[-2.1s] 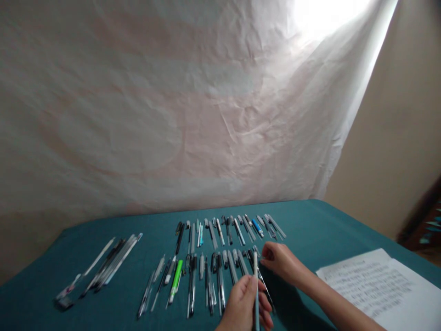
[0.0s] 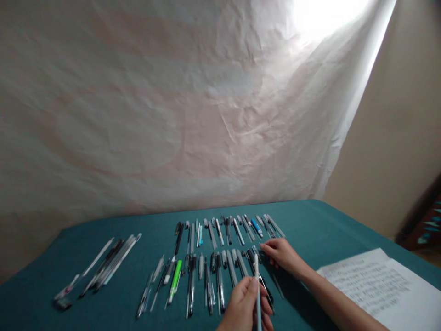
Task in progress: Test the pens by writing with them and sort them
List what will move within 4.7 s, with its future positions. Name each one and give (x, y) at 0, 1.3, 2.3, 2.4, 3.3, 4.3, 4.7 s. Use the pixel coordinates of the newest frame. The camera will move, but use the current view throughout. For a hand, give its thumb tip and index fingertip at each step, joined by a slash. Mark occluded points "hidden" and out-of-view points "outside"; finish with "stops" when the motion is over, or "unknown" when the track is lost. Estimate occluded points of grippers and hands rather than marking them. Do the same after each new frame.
white translucent pen barrel: (258, 292) (275, 269) (270, 272) stops
white pen with dark tip: hidden hidden hidden hidden hidden (235, 268) (256, 288)
translucent pen cap: hidden hidden hidden hidden hidden (246, 236) (255, 255)
left hand: (256, 275)/(265, 291) (258, 276)/(268, 296) (154, 238)/(150, 236) (140, 241)/(135, 238) unknown
right hand: (260, 245)/(263, 255) (261, 249)/(265, 255) (263, 246)/(264, 254) (262, 246)/(263, 253) (262, 249)/(262, 256) (263, 234)/(258, 243) (258, 244)/(253, 255)

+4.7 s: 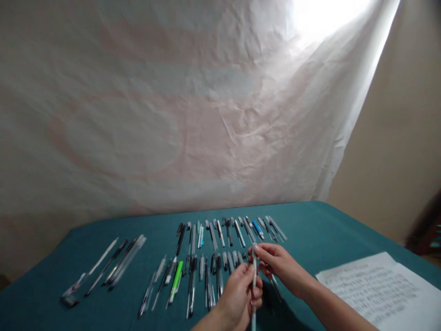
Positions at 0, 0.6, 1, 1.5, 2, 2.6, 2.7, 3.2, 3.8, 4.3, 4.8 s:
white pen with dark tip: (254, 291) (262, 286) (261, 296) (257, 295) (254, 291) (257, 293) (256, 293) (260, 293) stops
translucent pen cap: (254, 257) (260, 248) (267, 238) (264, 247) hidden hidden hidden hidden hidden hidden hidden
left hand: (257, 265)/(257, 271) (261, 276)/(269, 281) (259, 274)/(268, 289) (256, 273)/(264, 285) (252, 270)/(261, 282) (259, 275)/(261, 282) (261, 277)/(261, 287) (256, 275)/(266, 288) stops
right hand: (257, 247)/(252, 258) (257, 247)/(254, 256) (265, 238)/(265, 244) (265, 246)/(266, 249) (264, 239)/(259, 248) (254, 254)/(257, 260) (255, 253)/(258, 259) (256, 250)/(253, 257) stops

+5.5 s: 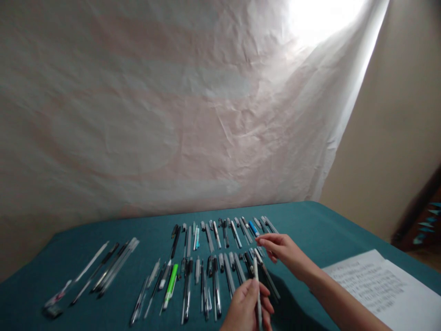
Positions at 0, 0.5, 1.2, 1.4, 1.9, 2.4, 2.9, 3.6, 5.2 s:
white pen with dark tip: (258, 294) (258, 295) (258, 295) (258, 294) (259, 295) (261, 296) (261, 295) (262, 278) (280, 277)
thin pen refill: hidden hidden hidden hidden (257, 256) (282, 257) (279, 280) hidden hidden
left hand: (256, 278)/(266, 292) (258, 277)/(267, 292) (258, 275)/(266, 291) (256, 277)/(265, 291) (259, 278)/(268, 293) (262, 280)/(271, 297) (261, 279)/(270, 295) (258, 274)/(271, 293) (152, 238)/(149, 234)
right hand: (261, 241)/(256, 241) (268, 259)/(268, 256) (263, 250)/(265, 257) (258, 254)/(257, 264) (259, 251)/(259, 258) (275, 228)/(276, 234) (265, 248)/(267, 253) (262, 246)/(261, 252) (264, 249)/(272, 261)

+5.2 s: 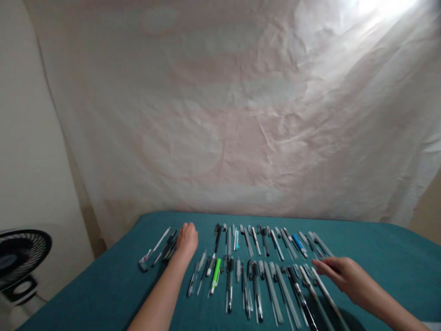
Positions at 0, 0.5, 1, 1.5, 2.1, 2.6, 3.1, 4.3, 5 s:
clear gray pen: (181, 245) (186, 243) (304, 311) (311, 327) (314, 329) outside outside outside (298, 315)
clear pen cap: hidden (195, 232) (300, 285) (308, 297) hidden hidden (332, 271) (324, 270) hidden
left hand: (204, 229)/(201, 225) (194, 237)/(191, 235) (304, 293)/(302, 305) (317, 312)/(316, 325) (320, 313)/(324, 328) (329, 322)/outside (305, 305)/(311, 305) (304, 304)/(309, 313) (292, 288)/(300, 289)
right hand: (314, 265)/(325, 281) (317, 265)/(330, 279) (303, 276)/(288, 281) (313, 294)/(299, 300) (317, 300)/(303, 309) (318, 297)/(309, 305) (334, 268)/(327, 268) (321, 265)/(326, 274) (307, 278)/(306, 295)

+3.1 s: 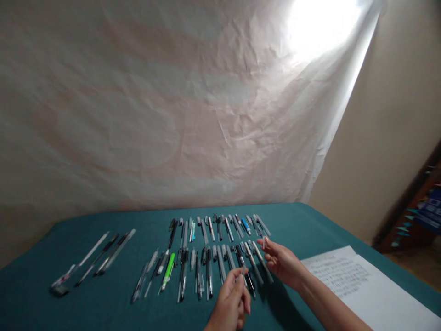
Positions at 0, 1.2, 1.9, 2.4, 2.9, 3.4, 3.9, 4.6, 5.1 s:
clear gray pen: (243, 292) (239, 295) (236, 282) (224, 256) (216, 239) (216, 246) (216, 250) (212, 252) (213, 259)
left hand: (243, 273)/(248, 272) (242, 272)/(246, 278) (234, 262)/(240, 262) (220, 244)/(221, 241) (214, 236)/(214, 234) (221, 246)/(221, 245) (218, 245)/(220, 247) (218, 250)/(218, 252) (218, 258)/(220, 259)
right hand: (265, 239)/(261, 240) (259, 240)/(261, 246) (245, 250)/(244, 265) (237, 255)/(235, 266) (234, 248)/(235, 268) (238, 251)/(238, 265) (235, 257)/(238, 273) (235, 255)/(237, 274) (235, 264)/(238, 273)

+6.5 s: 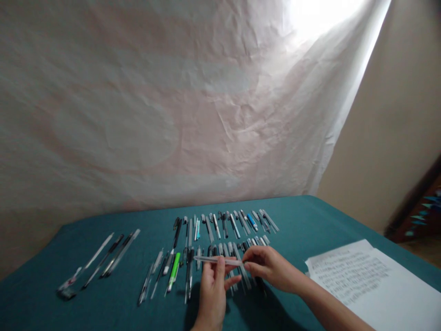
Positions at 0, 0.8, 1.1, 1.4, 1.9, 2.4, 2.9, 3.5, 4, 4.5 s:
thin dark ink refill: hidden hidden hidden hidden hidden hidden hidden (247, 268) (277, 237) (278, 250)
right hand: (246, 267)/(243, 268) (274, 246)/(272, 245) (275, 250)/(273, 248) (277, 249)/(275, 249) (273, 245)/(272, 246) (274, 244)/(272, 245) (243, 268)/(245, 275) (258, 272)/(255, 276) (306, 256)/(299, 259) (301, 271)/(290, 268)

